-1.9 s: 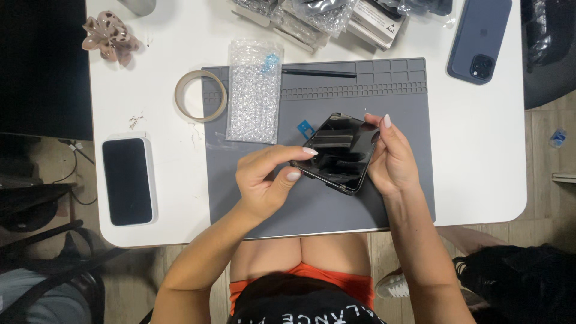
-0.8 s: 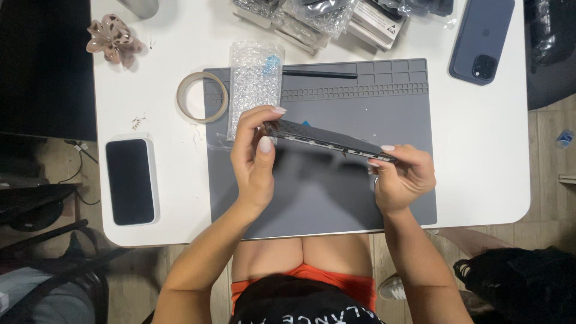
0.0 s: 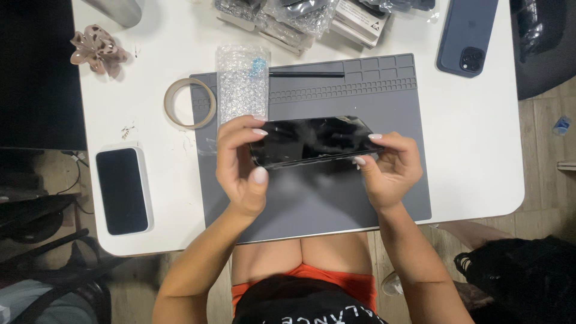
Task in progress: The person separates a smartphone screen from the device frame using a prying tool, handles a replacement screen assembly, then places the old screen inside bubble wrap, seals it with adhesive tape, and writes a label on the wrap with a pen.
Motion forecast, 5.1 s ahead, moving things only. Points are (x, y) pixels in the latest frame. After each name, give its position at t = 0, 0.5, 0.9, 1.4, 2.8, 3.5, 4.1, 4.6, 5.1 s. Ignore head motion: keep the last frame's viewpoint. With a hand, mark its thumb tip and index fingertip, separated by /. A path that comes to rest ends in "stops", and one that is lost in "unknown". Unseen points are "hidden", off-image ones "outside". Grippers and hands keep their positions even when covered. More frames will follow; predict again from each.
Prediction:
cracked black phone screen assembly: (313, 141) (320, 148) (331, 146) (328, 146) (337, 162) (332, 192) (328, 198) (327, 195) (331, 185)
left hand: (262, 170)/(262, 135) (328, 203)/(299, 172) (332, 201)/(326, 184) (319, 186)/(325, 180) (328, 171)/(308, 183) (308, 170)/(300, 204) (300, 180)/(294, 209) (295, 184)/(294, 206) (300, 194)/(293, 211)
right hand: (360, 153)/(377, 140) (355, 148)/(356, 104) (347, 141)/(351, 96) (344, 139)/(343, 102) (342, 157)/(376, 103) (336, 190)/(341, 136) (333, 197)/(336, 150) (340, 194)/(349, 152) (328, 202)/(340, 166)

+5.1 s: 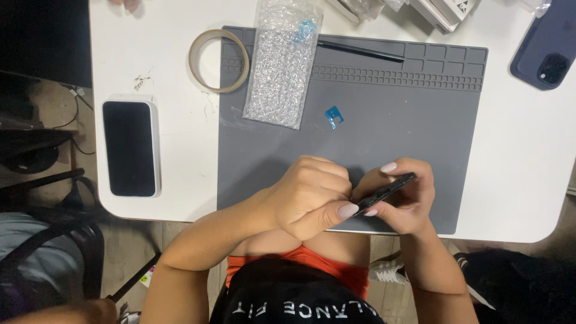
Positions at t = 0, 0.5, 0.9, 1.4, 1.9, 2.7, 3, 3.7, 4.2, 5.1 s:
cracked black phone screen assembly: (381, 194) (363, 196) (361, 163) (355, 137) (348, 143) (361, 139) (347, 142) stops
left hand: (352, 204)/(333, 216) (350, 186)/(333, 207) (348, 130)/(333, 159) (324, 105)/(327, 141) (351, 151)/(346, 107) (331, 137)/(341, 105) (334, 131)/(343, 104) (338, 141)/(336, 97) (338, 140)/(331, 88) (322, 118)/(336, 116)
right hand: (366, 207)/(390, 171) (369, 199)/(388, 159) (379, 145)/(386, 116) (362, 166)/(361, 150) (359, 164)/(359, 148) (363, 174)/(367, 150) (357, 174)/(363, 148) (353, 180)/(357, 155) (355, 180)/(355, 153) (361, 181)/(355, 163)

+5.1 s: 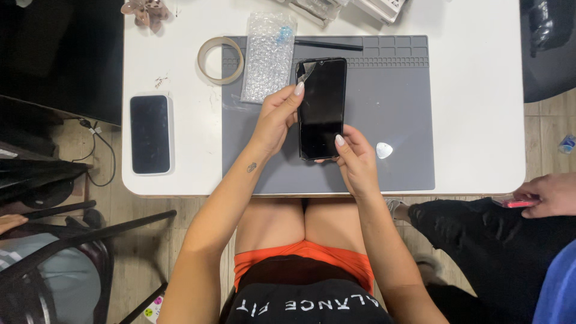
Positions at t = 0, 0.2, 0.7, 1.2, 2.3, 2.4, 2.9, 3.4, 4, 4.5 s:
cracked black phone screen assembly: (321, 109) (320, 108) (297, 112) (304, 115) (324, 109) (319, 108) (318, 109) (318, 114) (306, 115) (275, 134)
left hand: (300, 90)/(312, 90) (309, 90)/(315, 76) (283, 81)/(327, 72) (274, 75)/(325, 66) (322, 109)/(316, 86) (319, 107)/(312, 83) (319, 100)/(307, 62) (319, 105)/(309, 72) (287, 74)/(299, 70) (287, 74)/(307, 100)
right hand: (338, 138)/(332, 125) (337, 138)/(334, 124) (308, 160)/(315, 128) (324, 151)/(330, 125) (328, 140)/(305, 134) (350, 130)/(325, 120) (333, 136)/(335, 123) (331, 137)/(334, 121) (330, 147)/(327, 129) (332, 145)/(320, 142)

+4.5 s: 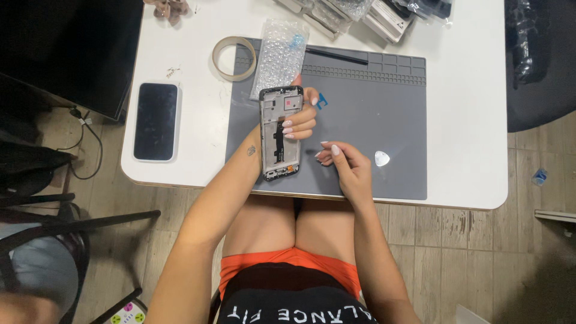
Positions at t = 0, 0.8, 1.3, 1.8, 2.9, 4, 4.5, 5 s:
cracked black phone screen assembly: (281, 132) (323, 144) (326, 153) (332, 144) (326, 140) (325, 143) stops
roll of beige masking tape: (234, 59) (234, 59) (234, 59) (234, 59) (234, 59) (254, 60) (329, 87) (335, 93)
left hand: (298, 77)/(315, 102) (329, 105)/(314, 106) (265, 65)/(260, 55) (277, 72)/(278, 62) (314, 163)/(314, 120) (248, 75)/(254, 73) (324, 76)/(334, 90) (330, 101)/(330, 89)
right hand: (333, 148)/(322, 145) (334, 132)/(338, 120) (334, 127)/(341, 115) (346, 123)/(355, 107) (349, 142)/(363, 126) (331, 155)/(345, 130) (326, 109)/(332, 99) (331, 115)/(333, 109)

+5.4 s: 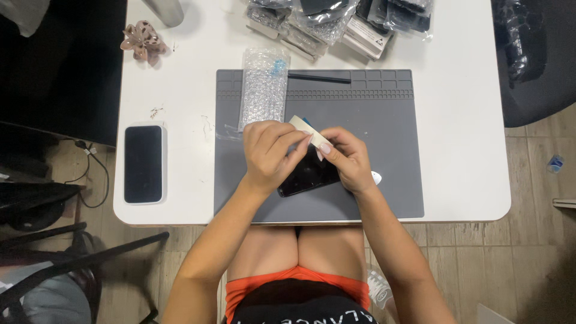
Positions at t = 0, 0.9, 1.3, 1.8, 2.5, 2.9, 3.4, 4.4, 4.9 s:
roll of beige masking tape: (311, 134) (313, 132) (319, 133) (297, 121) (313, 138) (309, 147) (320, 155) (329, 139) (343, 141)
black pen: (320, 78) (320, 78) (320, 78) (313, 77) (457, 119) (378, 147) (365, 151) (358, 154) (356, 152)
left hand: (308, 132)/(304, 132) (300, 135)/(296, 143) (317, 141)/(325, 143) (305, 134)/(318, 134) (319, 147)/(321, 132) (316, 146)/(317, 136) (313, 162)/(316, 145) (313, 138)/(309, 139) (322, 149)/(318, 151)
right hand: (322, 144)/(315, 140) (312, 153)/(311, 149) (299, 155)/(307, 158) (315, 80)/(321, 74) (441, 135)/(454, 108) (325, 151)/(346, 150) (322, 169)/(335, 156) (313, 160)/(326, 159) (315, 156)/(327, 161)

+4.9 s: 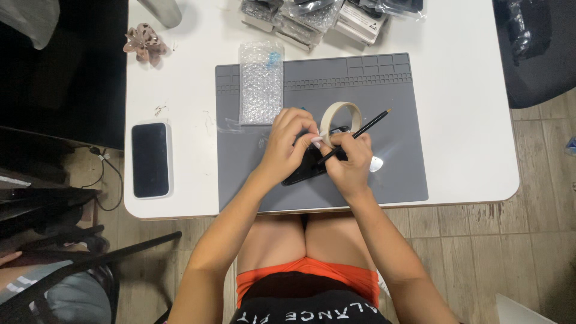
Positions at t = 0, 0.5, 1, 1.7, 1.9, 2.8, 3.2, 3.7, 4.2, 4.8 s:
cracked black phone screen assembly: (313, 162) (313, 162) (313, 162) (313, 162) (313, 162) (313, 162) (313, 162) (319, 151) stops
roll of beige masking tape: (341, 124) (345, 120) (342, 121) (350, 108) (360, 106) (364, 107) (369, 104) stops
black pen: (355, 136) (354, 132) (352, 130) (365, 118) (383, 112) (373, 112) (347, 120) (397, 107) (391, 126) (454, 102)
small piece of masking tape: hidden hidden (316, 141) (311, 128) (310, 130) (315, 130) (324, 124) (369, 105) (362, 130) hidden
left hand: (320, 132)/(316, 135) (316, 131)/(314, 135) (318, 138)/(316, 141) (308, 124)/(302, 125) (316, 130)/(302, 126) (319, 134)/(311, 126) (321, 136)/(318, 127) (332, 167)/(323, 128) (332, 163)/(325, 131) (333, 171)/(325, 130)
right hand: (315, 142)/(327, 146) (318, 138)/(333, 141) (326, 139)/(327, 125) (335, 126)/(338, 113) (350, 121)/(355, 107) (338, 120)/(345, 115) (320, 130)/(324, 125) (368, 102)/(369, 102) (357, 130)/(363, 130) (421, 111)/(441, 81)

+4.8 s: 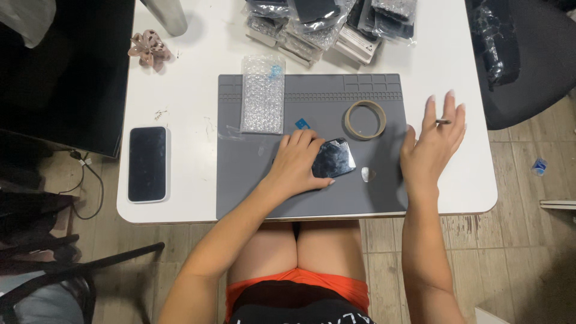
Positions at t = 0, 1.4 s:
cracked black phone screen assembly: (320, 161) (337, 133)
black pen: (442, 121) (434, 108)
left hand: (330, 182)/(323, 142) (290, 98)/(238, 71)
right hand: (411, 128)/(431, 102) (364, 123)/(363, 123)

